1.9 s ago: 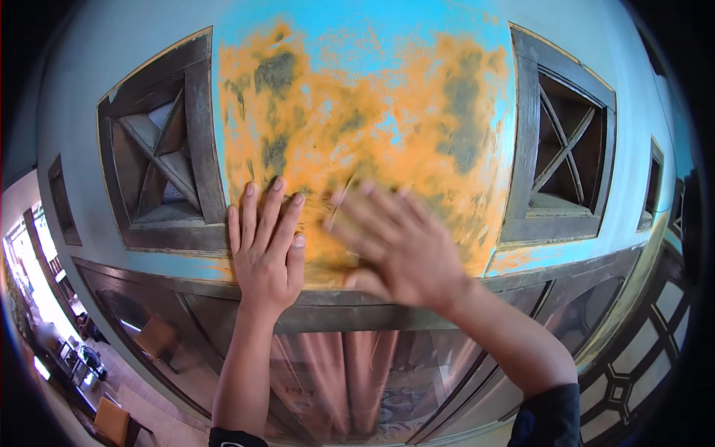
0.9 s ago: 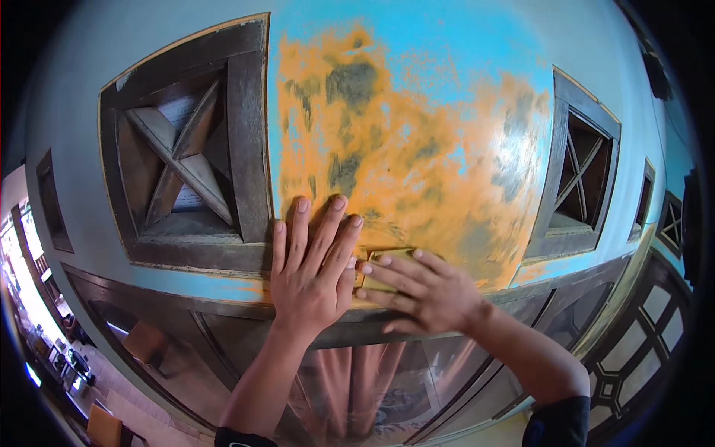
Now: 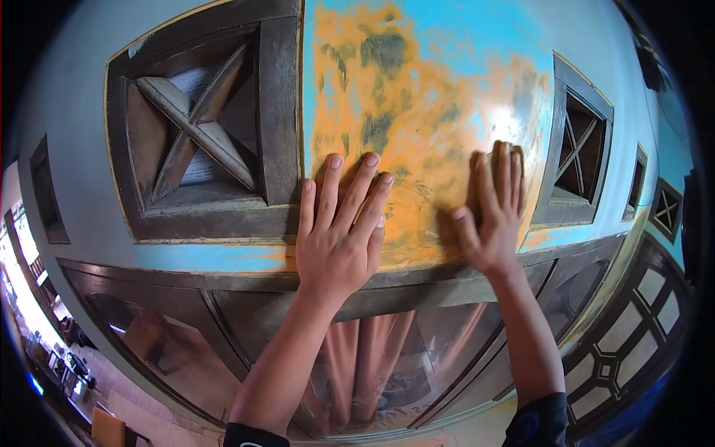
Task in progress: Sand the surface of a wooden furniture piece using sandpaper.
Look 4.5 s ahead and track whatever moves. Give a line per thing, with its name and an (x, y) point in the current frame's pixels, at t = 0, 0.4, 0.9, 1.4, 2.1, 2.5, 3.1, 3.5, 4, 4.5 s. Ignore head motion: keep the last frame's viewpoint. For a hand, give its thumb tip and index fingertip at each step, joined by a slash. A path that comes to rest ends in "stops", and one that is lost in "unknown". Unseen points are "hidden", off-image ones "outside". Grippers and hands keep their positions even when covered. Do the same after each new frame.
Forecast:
yellow sandpaper sheet: (495, 184) (451, 205) (454, 214) (497, 190) (509, 206) (499, 224) (515, 187) (488, 190) (439, 228) (446, 189)
right hand: (443, 216)/(469, 161) (417, 239)/(428, 185) (422, 261)/(427, 210) (455, 213)/(473, 168) (470, 224)/(492, 181) (466, 243)/(481, 199) (473, 213)/(488, 168) (445, 234)/(450, 185) (424, 272)/(413, 223) (410, 257)/(403, 202)

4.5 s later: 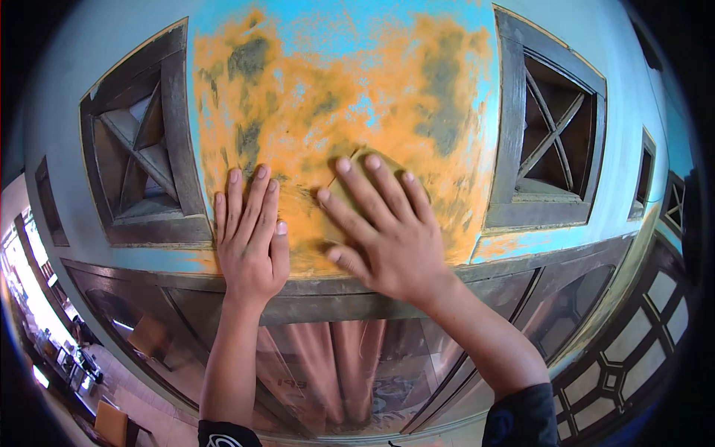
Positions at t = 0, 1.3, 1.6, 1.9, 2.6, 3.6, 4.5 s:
yellow sandpaper sheet: (369, 190) (325, 192) (325, 217) (320, 241) (345, 223) (423, 230) (469, 230)
right hand: (327, 266)/(314, 207) (300, 261)/(281, 200) (303, 278)/(287, 223) (302, 292)/(289, 238) (315, 264)/(324, 203) (387, 244)/(415, 192) (406, 240)/(453, 190)

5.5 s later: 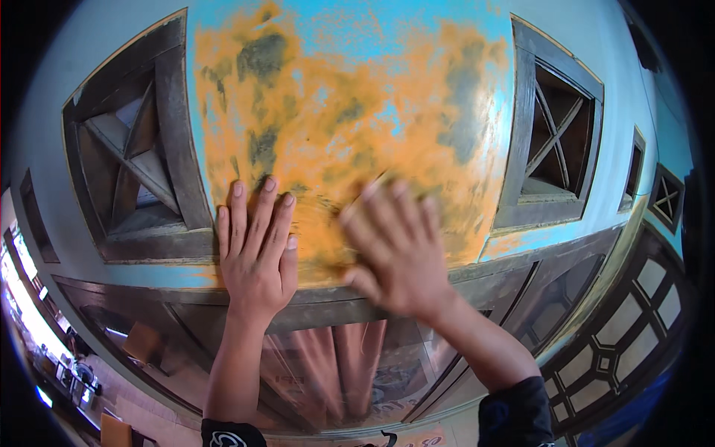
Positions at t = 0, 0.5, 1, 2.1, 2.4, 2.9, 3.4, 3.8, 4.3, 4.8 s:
yellow sandpaper sheet: (382, 215) (326, 236) (313, 245) (254, 211) (254, 211) (263, 217) (274, 253) (279, 259) (276, 204) (294, 248)
left hand: (286, 236)/(287, 193) (283, 273)/(276, 229) (372, 268)/(324, 223) (327, 276)/(284, 198) (325, 274)/(284, 192) (335, 285)/(290, 199) (336, 304)/(295, 222) (341, 312)/(304, 226) (350, 280)/(311, 188) (361, 306)/(325, 222)
right hand: (341, 277)/(340, 213) (285, 286)/(285, 227) (368, 317)/(358, 287) (412, 126)/(459, 81) (417, 123)/(461, 78) (417, 126)/(459, 78) (408, 154)/(418, 97) (410, 159)/(419, 102) unknown

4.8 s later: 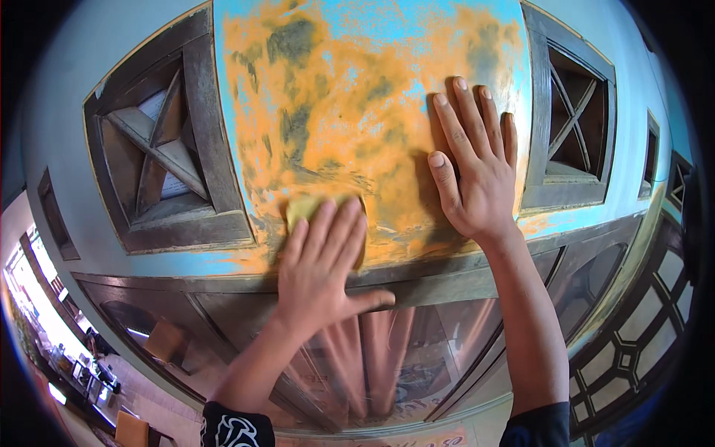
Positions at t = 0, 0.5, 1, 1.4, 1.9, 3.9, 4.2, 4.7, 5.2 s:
yellow sandpaper sheet: (325, 232) (336, 227) (324, 180) (332, 183) (389, 228) hidden (351, 166) (412, 246) (362, 178)
left hand: (393, 291)/(356, 206) (400, 286)/(363, 195) (414, 259)/(363, 171) (427, 259)/(372, 170) (443, 284)/(411, 198) unknown
right hand: (435, 150)/(439, 96) (458, 133)/(453, 85) (460, 136)/(453, 87) (458, 135)/(451, 86) (464, 114)/(455, 67) unknown

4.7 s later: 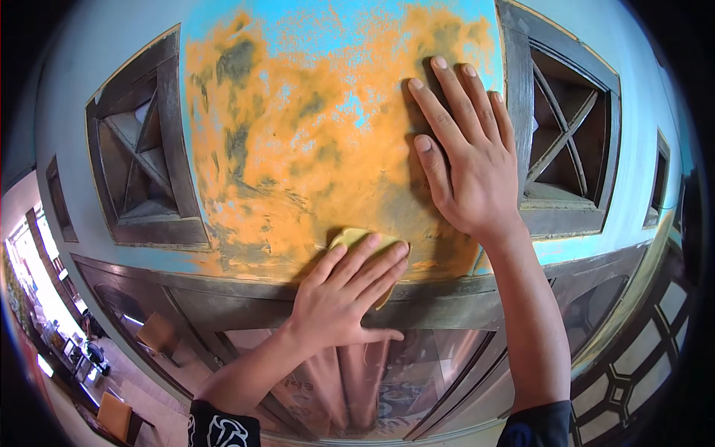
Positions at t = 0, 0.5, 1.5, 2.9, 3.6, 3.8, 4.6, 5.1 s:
yellow sandpaper sheet: (366, 266) (316, 194) (330, 220) (320, 208) (307, 229) (307, 225) (267, 206) (257, 246)
left hand: (402, 325)/(390, 237) (401, 279)/(366, 188) (394, 298)/(373, 213) (392, 287)/(362, 197) (347, 263)/(331, 208) (371, 264)/(330, 194) (338, 262)/(298, 187) (315, 285)/(280, 213)

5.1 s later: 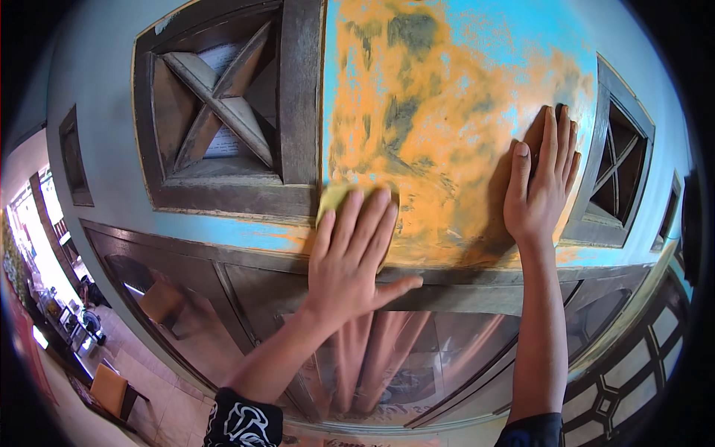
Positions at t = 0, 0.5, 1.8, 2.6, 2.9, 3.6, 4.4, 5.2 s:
yellow sandpaper sheet: (356, 225) hidden (357, 227) (351, 197) (350, 214) (360, 231) (384, 194) (430, 180)

